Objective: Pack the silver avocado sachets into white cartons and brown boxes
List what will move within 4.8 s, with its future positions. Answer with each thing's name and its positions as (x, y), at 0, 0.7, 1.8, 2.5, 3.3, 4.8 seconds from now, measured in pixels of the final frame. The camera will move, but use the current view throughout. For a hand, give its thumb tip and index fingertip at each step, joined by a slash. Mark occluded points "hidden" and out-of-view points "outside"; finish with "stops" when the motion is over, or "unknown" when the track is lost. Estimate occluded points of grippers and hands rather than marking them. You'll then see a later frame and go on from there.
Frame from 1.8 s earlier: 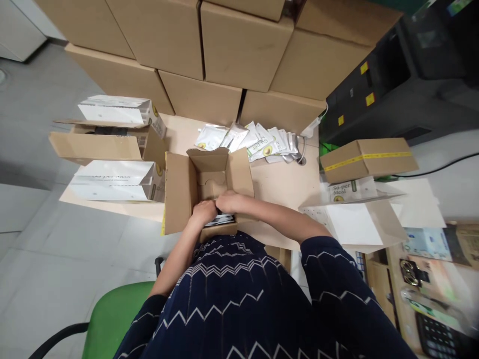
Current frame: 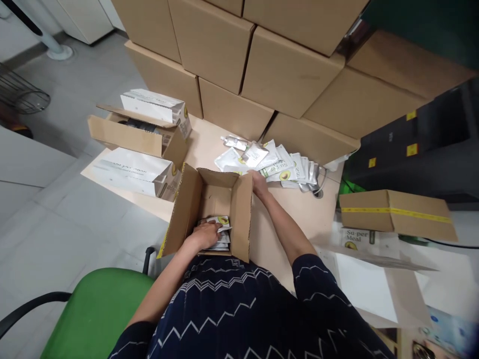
white avocado sachet: hidden (263, 204) (216, 225) (218, 220) (217, 218) hidden
white avocado sachet: (227, 159) (227, 159) (227, 159) (227, 159) (228, 163) (202, 214)
left hand: (219, 234)/(223, 228) (219, 233)/(222, 227) (206, 224)/(210, 218) (209, 227)/(217, 223) (210, 228)/(217, 224) (206, 227)/(207, 230)

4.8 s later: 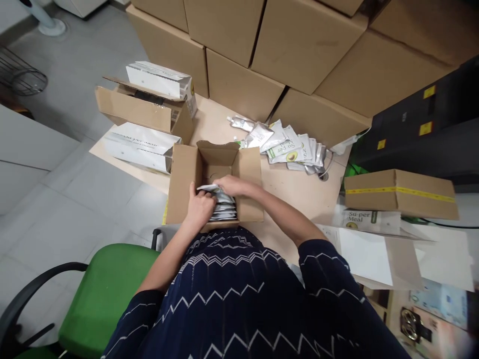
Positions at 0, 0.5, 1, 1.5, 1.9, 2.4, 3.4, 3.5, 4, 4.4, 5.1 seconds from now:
white avocado sachet: (210, 188) (220, 187) (226, 185) (224, 182) (223, 183) (223, 187) hidden hidden hidden hidden hidden
green kiwi spout pouch: (241, 143) (241, 143) (241, 143) (234, 145) (242, 144) (283, 128) (222, 186) (222, 187) (223, 184) (224, 184) hidden
silver foil sachet: (259, 136) (259, 136) (259, 136) (259, 136) (259, 136) (259, 136) (259, 136) (259, 136) (242, 136) (245, 134) (218, 158)
left hand: (214, 200)/(214, 204) (210, 192)/(212, 181) (212, 192)/(214, 194) (212, 195)/(215, 197) (211, 195)/(215, 196) (213, 195)/(218, 193) (209, 188)/(213, 176) (210, 189)/(213, 178) (209, 191)/(214, 185) (209, 192)/(214, 184) (214, 192)/(219, 185)
right hand: (219, 190)/(216, 192) (224, 188)/(222, 190) (231, 154)/(226, 155) (235, 152)/(233, 141) (241, 151)/(246, 151) (291, 130)/(285, 126) (222, 188)/(220, 190) (222, 188)/(218, 190) (241, 141)/(241, 133) (240, 143)/(239, 136) (232, 159)/(226, 154)

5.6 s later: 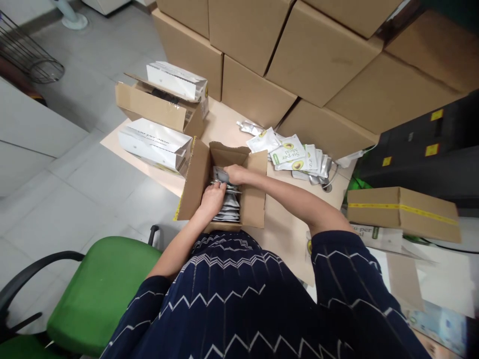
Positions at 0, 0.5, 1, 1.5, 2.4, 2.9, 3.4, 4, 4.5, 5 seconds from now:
white avocado sachet: (263, 142) (263, 142) (263, 142) (265, 138) (249, 149) (227, 167) (230, 175) (233, 176) stops
left hand: (218, 193)/(225, 187) (216, 189)/(223, 172) (213, 191)/(222, 173) (214, 192)/(222, 173) (216, 190)/(221, 176) (219, 190)/(222, 177) (220, 190)/(224, 175) (222, 190)/(224, 169) stops
right hand: (230, 180)/(225, 177) (225, 180)/(225, 182) (261, 139)/(264, 133) (257, 158)/(255, 148) (257, 157)/(249, 147) (231, 176)/(224, 172) (230, 176)/(227, 177) (225, 175)/(227, 180) (263, 139)/(263, 147) (257, 157)/(258, 160)

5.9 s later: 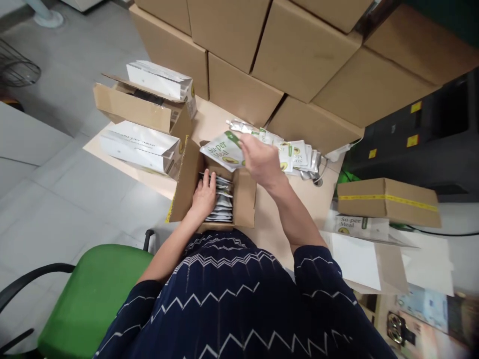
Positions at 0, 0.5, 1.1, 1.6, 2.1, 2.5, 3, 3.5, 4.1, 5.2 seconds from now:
white avocado sachet: (225, 151) (217, 170) (223, 176) (220, 172) (220, 174) (220, 175) hidden hidden hidden hidden
silver spout pouch: (241, 127) (241, 127) (241, 127) (241, 127) (238, 126) (231, 148) (287, 143) (221, 159) (220, 171) (221, 165)
right hand: (241, 144)/(235, 147) (212, 164)/(213, 165) (220, 180)/(215, 181) (228, 173)/(221, 172) (237, 136)/(239, 120) (233, 150)/(230, 147) (284, 143)/(283, 145) (214, 162)/(214, 162) (214, 172)/(215, 176) (276, 161)/(285, 159)

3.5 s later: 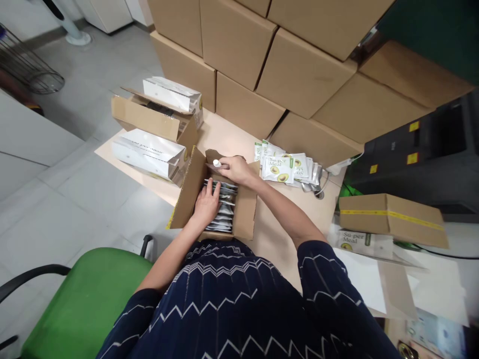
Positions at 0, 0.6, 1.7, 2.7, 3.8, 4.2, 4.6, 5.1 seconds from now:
silver spout pouch: (224, 168) (223, 179) (225, 174) stops
white avocado sachet: (278, 169) (278, 169) (279, 168) (220, 161) (224, 174) hidden hidden hidden
white avocado sachet: (299, 167) (299, 167) (299, 167) (299, 167) (299, 167) (289, 163) (285, 166) (289, 171)
left hand: (219, 202)/(218, 183) (219, 201)/(218, 179) (220, 201)/(220, 181) (234, 193)/(227, 177) (231, 191)/(225, 174) unknown
right hand: (217, 170)/(217, 170) (217, 180)/(218, 184) (278, 172)/(286, 170) (233, 166)/(228, 164) (274, 148)/(272, 147) (272, 173)/(289, 159) (270, 184)/(271, 173) (298, 188)/(297, 180)

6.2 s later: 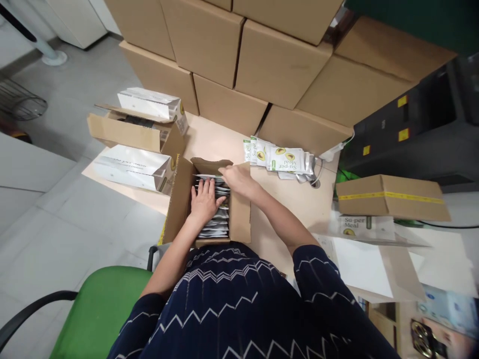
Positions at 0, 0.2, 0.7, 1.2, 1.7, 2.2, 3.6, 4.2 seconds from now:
open brown cardboard box: (210, 201) (210, 201) (210, 201) (209, 202) (215, 193) (220, 198) (222, 193) (223, 191)
silver spout pouch: hidden hidden hidden (212, 186) (229, 182) (239, 198) hidden hidden
white avocado sachet: (211, 177) (209, 176) (210, 175) (212, 176) (236, 177) (248, 196) hidden hidden
left hand: (222, 194)/(213, 179) (223, 195)/(214, 181) (221, 199)/(211, 183) (188, 242)/(179, 259) (174, 188)/(173, 183) (172, 201)/(166, 193) (193, 208)/(187, 192) (199, 202)/(177, 168)
right hand: (222, 177)/(222, 175) (213, 179)/(215, 178) (216, 178)/(217, 178) (226, 166)/(227, 161) (256, 175)/(258, 184) (260, 206)/(259, 194) (258, 202)/(258, 189) (251, 194)/(260, 163)

